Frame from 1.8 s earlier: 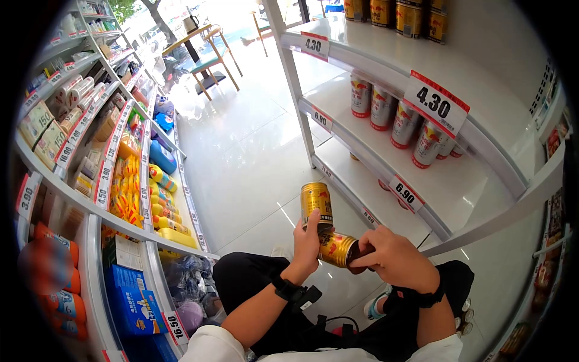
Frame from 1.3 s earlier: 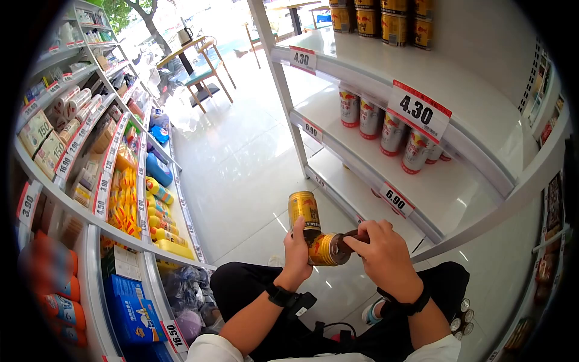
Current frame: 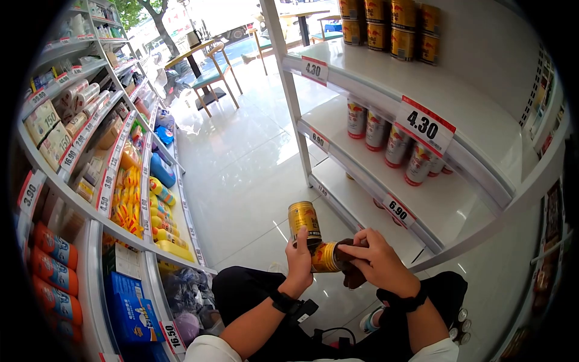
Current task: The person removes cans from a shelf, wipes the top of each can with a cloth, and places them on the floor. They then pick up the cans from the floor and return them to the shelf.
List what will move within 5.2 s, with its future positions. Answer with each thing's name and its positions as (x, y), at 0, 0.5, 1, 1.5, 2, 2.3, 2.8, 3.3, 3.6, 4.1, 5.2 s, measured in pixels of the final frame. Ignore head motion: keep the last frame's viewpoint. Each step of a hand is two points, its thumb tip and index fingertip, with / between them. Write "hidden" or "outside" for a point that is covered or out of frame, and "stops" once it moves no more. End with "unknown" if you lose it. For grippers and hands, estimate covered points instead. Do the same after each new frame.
brown cloth: (351, 264) (353, 270) (351, 255) (411, 326) outside outside outside (431, 352) (432, 352) (462, 353) outside
gold Red Bull can: (327, 257) (329, 262) (328, 251) (372, 309) (468, 347) (479, 354) (433, 355) (431, 349) (431, 349) hidden (438, 349)
gold Red Bull can: (305, 224) (305, 227) (300, 221) (345, 246) (493, 290) (512, 292) (490, 295) (486, 300) (487, 304) (478, 325) (442, 356)
left hand: (302, 226)/(310, 230) (300, 225)/(312, 232) (292, 221)/(308, 226) (329, 264)/(364, 261) (485, 304)/(485, 297) (513, 291)/(507, 298) (491, 302)/(490, 296) (484, 316)/(485, 298) (484, 321)/(486, 301) (468, 334)/(484, 314) (486, 313)/(489, 297)
right hand: (353, 258)/(342, 248) (358, 277)/(343, 273) (355, 255)/(347, 242) (383, 336)/(407, 314) outside/(498, 345) outside/(490, 354) (433, 354)/(439, 355) (429, 347)/(435, 349) (429, 347)/(435, 349) (469, 348)/(477, 338) (438, 356)/(447, 356)

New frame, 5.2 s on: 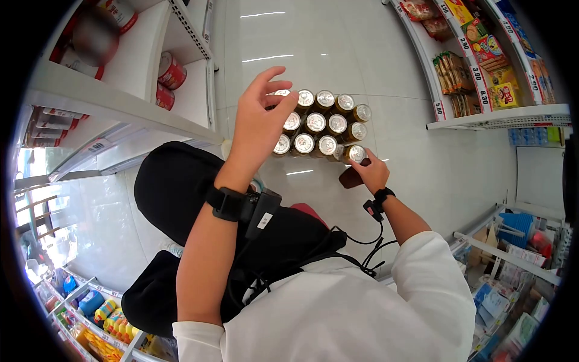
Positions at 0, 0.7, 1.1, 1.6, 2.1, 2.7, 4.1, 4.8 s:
brown cloth: (352, 176) (347, 170) (346, 175) (244, 246) (50, 270) (117, 243) (122, 245) (108, 247)
gold Red Bull can: (355, 155) (348, 149) (347, 146) hidden hidden hidden hidden hidden
left hand: (300, 93)/(286, 69) (295, 88)/(286, 71) (278, 84)/(273, 68) (242, 318)/(105, 81) unknown
right hand: (350, 160)/(362, 149) (342, 153)/(356, 140) (348, 155)/(357, 144) (306, 45)/outside unknown

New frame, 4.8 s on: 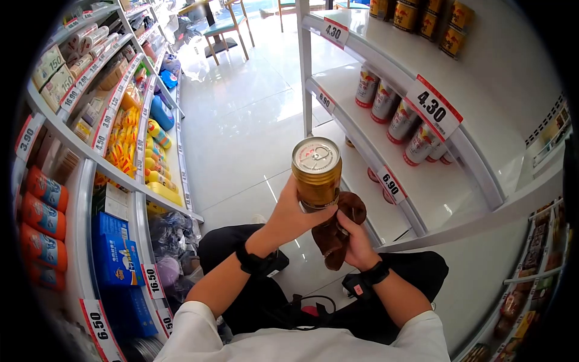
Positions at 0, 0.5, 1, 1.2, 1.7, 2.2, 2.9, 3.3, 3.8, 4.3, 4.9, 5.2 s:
brown cloth: (337, 230) (369, 204) (355, 192) (354, 202) (353, 198) (359, 208) (357, 212) (352, 204) (356, 205) (340, 209) (318, 208) (325, 208)
gold Red Bull can: (317, 170) (329, 176) (321, 192) (318, 194) (319, 198) (321, 195) (319, 199) (318, 202) (318, 199) (309, 192) (296, 172) (281, 159)
gold Red Bull can: (318, 205) hidden hidden hidden hidden hidden hidden hidden hidden hidden (295, 209) (305, 204)
left hand: (336, 209)/(320, 169) (345, 199)/(322, 157) (330, 209)/(316, 174) (320, 211)/(311, 179) (317, 217)/(311, 185) (318, 213)/(313, 183) (315, 217)/(311, 187) (313, 218)/(310, 189) (313, 217)/(311, 187) (316, 220)/(307, 182) (311, 193)/(299, 173) (293, 173)/(295, 163)
right hand: (340, 209)/(327, 202) (371, 185)/(365, 178) (341, 192)/(341, 174) (342, 204)/(337, 187) (349, 199)/(343, 181) (355, 213)/(347, 201) (352, 216)/(341, 208) (347, 202)/(336, 191) (354, 214)/(343, 201) (325, 205)/(323, 194) (292, 221)/(313, 190) (297, 217)/(317, 188)

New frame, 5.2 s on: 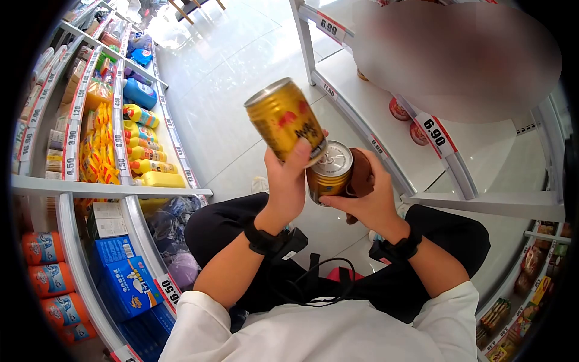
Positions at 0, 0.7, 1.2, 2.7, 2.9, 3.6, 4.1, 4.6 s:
brown cloth: (360, 178) (458, 171) (423, 170) (409, 182) (417, 193) (423, 181) (446, 196) (498, 352)
gold Red Bull can: (286, 122) (329, 164) (334, 172) hidden hidden hidden hidden hidden
gold Red Bull can: (329, 172) (432, 122) (377, 149) (348, 180) (353, 175) (359, 175) (375, 183) (490, 337)
left hand: (311, 141)/(309, 119) (346, 168)/(340, 143) (361, 186)/(340, 135) (352, 203)/(335, 149) (354, 200)/(340, 150) (352, 199)/(339, 148) (374, 209)/(354, 152) (454, 333)/(491, 292)
right hand: (323, 197)/(345, 150) (411, 158)/(449, 107) (366, 194)/(402, 119) (391, 189)/(382, 151) (398, 201)/(386, 167) (410, 180)/(404, 156) (409, 234)/(422, 167) outside/(505, 347)

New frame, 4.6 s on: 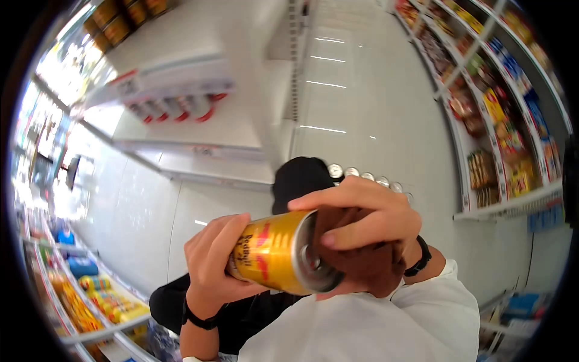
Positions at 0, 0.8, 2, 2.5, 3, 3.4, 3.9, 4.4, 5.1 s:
brown cloth: (360, 252) (420, 240) (417, 224) (431, 210) (438, 212) (419, 213) (416, 216) (440, 199) (338, 180)
gold Red Bull can: hidden (405, 173) (410, 174) (423, 197) (430, 208) (415, 212) (412, 215) hidden hidden
gold Red Bull can: (285, 252) (416, 233) (408, 214) (408, 214) (408, 214) hidden hidden hidden hidden
left hand: (287, 272)/(246, 215) (413, 150)/(408, 153) (421, 184)/(412, 162) (417, 204)/(433, 178) (419, 172)/(415, 152) (414, 169)/(410, 152) (411, 169)/(408, 151) (456, 155)/(455, 130) outside/(143, 3)
right hand: (314, 295)/(326, 245) (414, 231)/(422, 232) (413, 217)/(420, 217) (415, 206)/(431, 196) (430, 208)/(440, 206) (414, 212)/(421, 212) (411, 214)/(419, 212) (434, 197)/(439, 184) (345, 157)/(327, 160)

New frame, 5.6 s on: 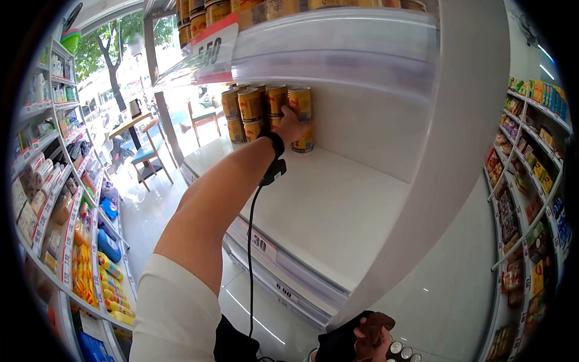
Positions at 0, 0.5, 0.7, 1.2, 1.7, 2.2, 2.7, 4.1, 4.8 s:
brown cloth: (373, 334) (372, 335) (371, 337) outside outside outside (229, 361) (270, 310) (270, 309)
gold Red Bull can: (300, 103) (281, 105) (259, 113) (147, 263) (195, 344) (176, 338) (211, 349) (234, 310) (243, 312)
gold Red Bull can: (303, 137) (295, 141) (286, 153) (209, 302) outside outside outside hidden hidden
left hand: (298, 130)/(310, 112) (311, 116)/(299, 113) (289, 116)/(283, 123) (185, 282)/(195, 253) outside/(222, 322) (195, 341)/(209, 321) outside/(228, 327) (248, 323)/(233, 296) (257, 328)/(243, 302)
right hand: (384, 325)/(368, 321) (386, 318)/(378, 309) (386, 318)/(376, 310) outside/(293, 344) outside/(264, 342) outside/(278, 342) (225, 361)/(213, 355) (267, 312)/(256, 302) (265, 312)/(255, 304)

